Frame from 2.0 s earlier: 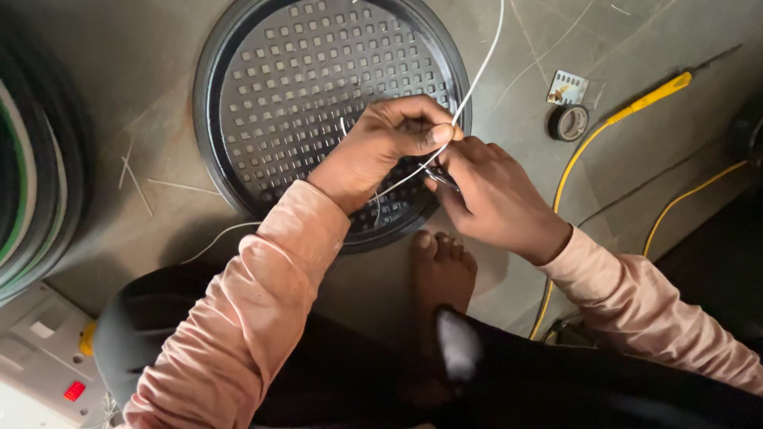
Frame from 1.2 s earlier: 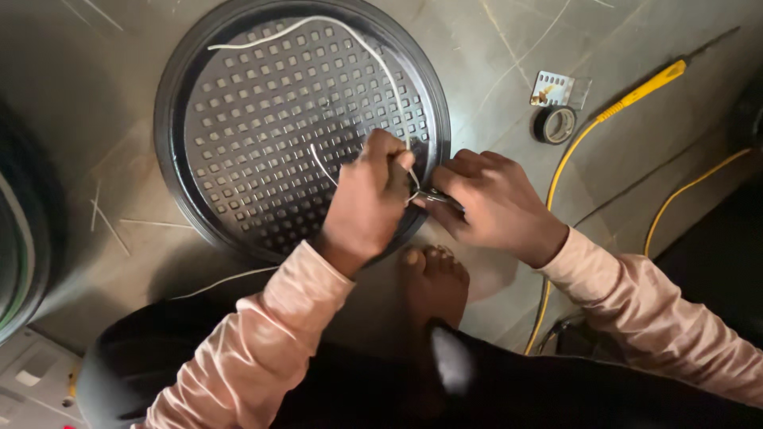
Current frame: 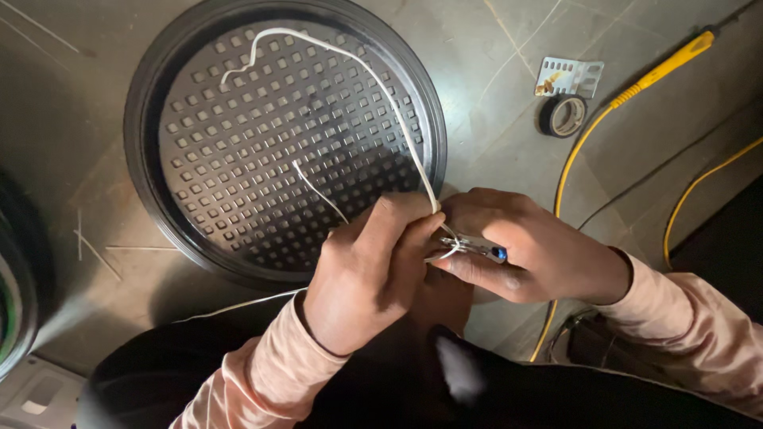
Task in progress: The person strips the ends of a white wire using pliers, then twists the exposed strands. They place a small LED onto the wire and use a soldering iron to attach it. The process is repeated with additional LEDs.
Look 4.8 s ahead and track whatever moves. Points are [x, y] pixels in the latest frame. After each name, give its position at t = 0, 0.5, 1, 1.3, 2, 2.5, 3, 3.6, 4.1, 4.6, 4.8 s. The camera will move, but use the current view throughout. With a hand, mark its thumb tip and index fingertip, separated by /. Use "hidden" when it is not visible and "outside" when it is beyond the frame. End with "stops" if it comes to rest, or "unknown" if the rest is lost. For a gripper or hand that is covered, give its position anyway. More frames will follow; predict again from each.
blue-handled pliers: [479, 247] [477, 252] [499, 218] [486, 218] [528, 302] [559, 291] [584, 337] [582, 324] [572, 328] [560, 324] [555, 323]
long white wire: [376, 79] [378, 78] [364, 103] [399, 106] [487, 179] [460, 248] [512, 312] [547, 308] [515, 333] [529, 338] [525, 336]
left hand: [424, 223]/[423, 208] [423, 224]/[423, 210] [417, 226]/[419, 210] [416, 253]/[435, 228] [430, 376]/[405, 338] [529, 375]/[523, 348] [565, 369]/[560, 347] [590, 377]/[591, 357] [584, 369]/[569, 350] [585, 377]/[579, 359] [586, 377]/[572, 353]
right hand: [445, 271]/[436, 241] [436, 287]/[437, 247] [463, 237]/[468, 225] [458, 250]/[453, 242] [507, 341]/[501, 336] [540, 315]/[517, 306] [558, 351]/[561, 315] [548, 348]/[564, 312] [546, 346]/[557, 312] [536, 341]/[544, 306] [533, 341]/[538, 303]

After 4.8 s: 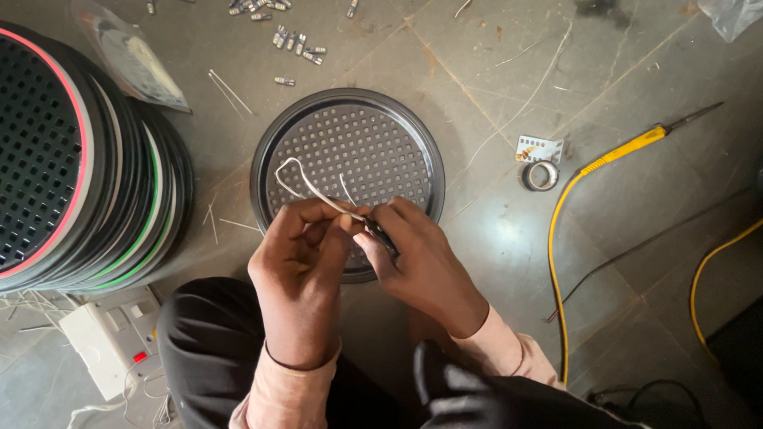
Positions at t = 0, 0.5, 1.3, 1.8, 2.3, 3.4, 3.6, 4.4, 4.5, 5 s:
blue-handled pliers: [377, 234] [383, 236] [389, 238] [395, 239] [395, 240] [433, 219] [427, 214] [423, 225] [419, 224] [415, 235]
long white wire: [312, 187] [326, 185] [336, 199] [340, 196] [340, 200] [378, 182] [378, 210] [380, 223] [378, 223] [369, 233]
left hand: [348, 225]/[343, 211] [352, 224]/[351, 209] [359, 231]/[362, 213] [353, 228]/[362, 214] [354, 222]/[358, 212] [407, 243]/[384, 221] [415, 225]/[392, 176] [408, 218]/[406, 205] [406, 217]/[403, 204] [412, 223]/[380, 228]
right hand: [361, 238]/[368, 220] [362, 239]/[373, 226] [365, 249]/[357, 207] [362, 247]/[372, 226] [365, 248]/[382, 228] [401, 217]/[419, 216] [414, 227]/[422, 216] [401, 228]/[411, 216] [400, 231]/[409, 220] [403, 242]/[411, 226]

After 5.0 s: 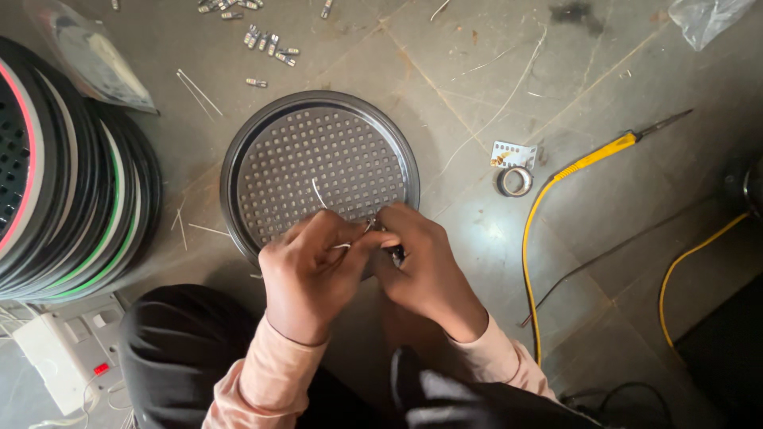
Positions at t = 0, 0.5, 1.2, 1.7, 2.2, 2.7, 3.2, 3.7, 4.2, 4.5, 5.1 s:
blue-handled pliers: [391, 244] [421, 225] [426, 216] [390, 232] [390, 230] [384, 226] [382, 231] [371, 249] [389, 244] [390, 225] [388, 232]
long white wire: [343, 245] [341, 238] [349, 260] [350, 270] [347, 244] [339, 233] [336, 236] [331, 251] [270, 210] [263, 209] [283, 231]
short white wire: [318, 194] [318, 194] [318, 194] [318, 194] [318, 194] [318, 194] [318, 194] [318, 194] [318, 194] [318, 194] [283, 233]
left hand: [385, 233]/[353, 240] [325, 205]/[351, 198] [359, 228]/[363, 214] [361, 234]/[363, 218] [373, 229]/[347, 235] [352, 220]/[346, 211] [353, 227]/[349, 214] [365, 245]/[333, 247] [297, 211]/[253, 195] [300, 199]/[280, 193] [324, 200]/[334, 207]
right hand: [379, 252]/[386, 236] [386, 222]/[384, 213] [394, 215]/[397, 212] [379, 241]/[376, 221] [381, 243]/[368, 207] [372, 237]/[383, 217] [368, 240]/[378, 227] [364, 254]/[365, 237] [364, 244]/[375, 242] [366, 236]/[377, 235] [364, 246]/[372, 246]

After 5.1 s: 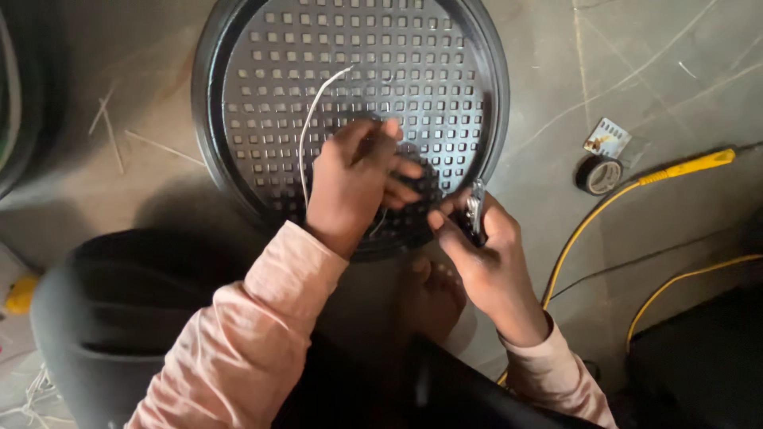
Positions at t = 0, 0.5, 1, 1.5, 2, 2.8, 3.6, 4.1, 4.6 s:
blue-handled pliers: [476, 212] [446, 233] [442, 234] [442, 237] [443, 238] [444, 233] [440, 229] [445, 221] [443, 229]
short white wire: [381, 214] [469, 272] [491, 294] [479, 278] [479, 275] [506, 300] [542, 377] [519, 343] [538, 366]
left hand: [392, 131]/[394, 140] [438, 187]/[440, 181] [439, 194]/[439, 187] [442, 197]/[440, 190] [445, 197]/[443, 192] [435, 198]/[441, 190] [427, 224]/[410, 195] [429, 256]/[434, 214] [426, 222]/[436, 207]
right hand: [435, 218]/[445, 221] [422, 238]/[432, 227] [418, 244]/[435, 226] [413, 251]/[428, 226] [416, 247]/[430, 236] [418, 244]/[427, 229] [428, 234]/[430, 217] [436, 225]/[441, 211] [423, 245]/[435, 223]

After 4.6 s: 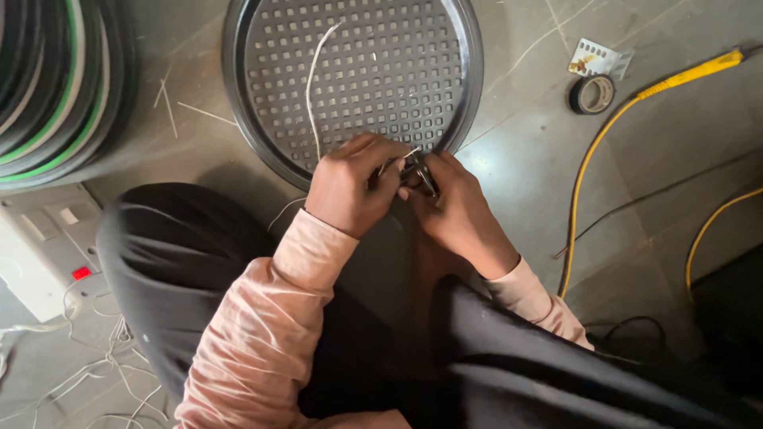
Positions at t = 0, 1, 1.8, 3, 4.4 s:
blue-handled pliers: [422, 176] [440, 168] [431, 173] [481, 104] [456, 101]
long white wire: [312, 125] [312, 125] [312, 125] [312, 125] [313, 45]
short white wire: [399, 161] [395, 171] [404, 150] [353, 127] [372, 133]
left hand: [397, 163]/[403, 147] [422, 171]/[397, 170] [399, 157]/[408, 150] [386, 136]/[360, 123] [325, 48]/[297, 9]
right hand: [406, 193]/[414, 171] [424, 176]/[435, 160] [430, 188]/[433, 169] [452, 102]/[468, 66] [409, 128]/[411, 122]

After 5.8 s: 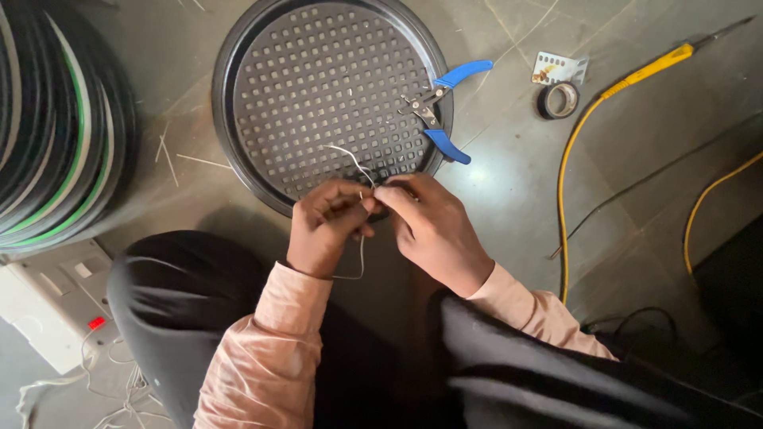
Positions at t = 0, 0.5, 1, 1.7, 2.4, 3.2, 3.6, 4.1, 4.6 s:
long white wire: [361, 253] [373, 252] [374, 249] [377, 252] stops
short white wire: [356, 163] [361, 170] [366, 169] stops
left hand: [366, 201]/[369, 194] [373, 196]/[384, 180] [373, 195]/[384, 178] [376, 194]/[386, 179] [372, 193]/[383, 180] [377, 191]/[385, 179] [377, 195]/[388, 182] [375, 196]/[384, 183] [376, 195]/[384, 186]
right hand: [398, 208]/[379, 187] [393, 199]/[404, 177] [403, 201]/[402, 185] [398, 202]/[390, 204] [396, 206]/[399, 189] [399, 202]/[401, 186] [391, 210]/[390, 200] [398, 205]/[400, 189] [401, 201]/[389, 200]

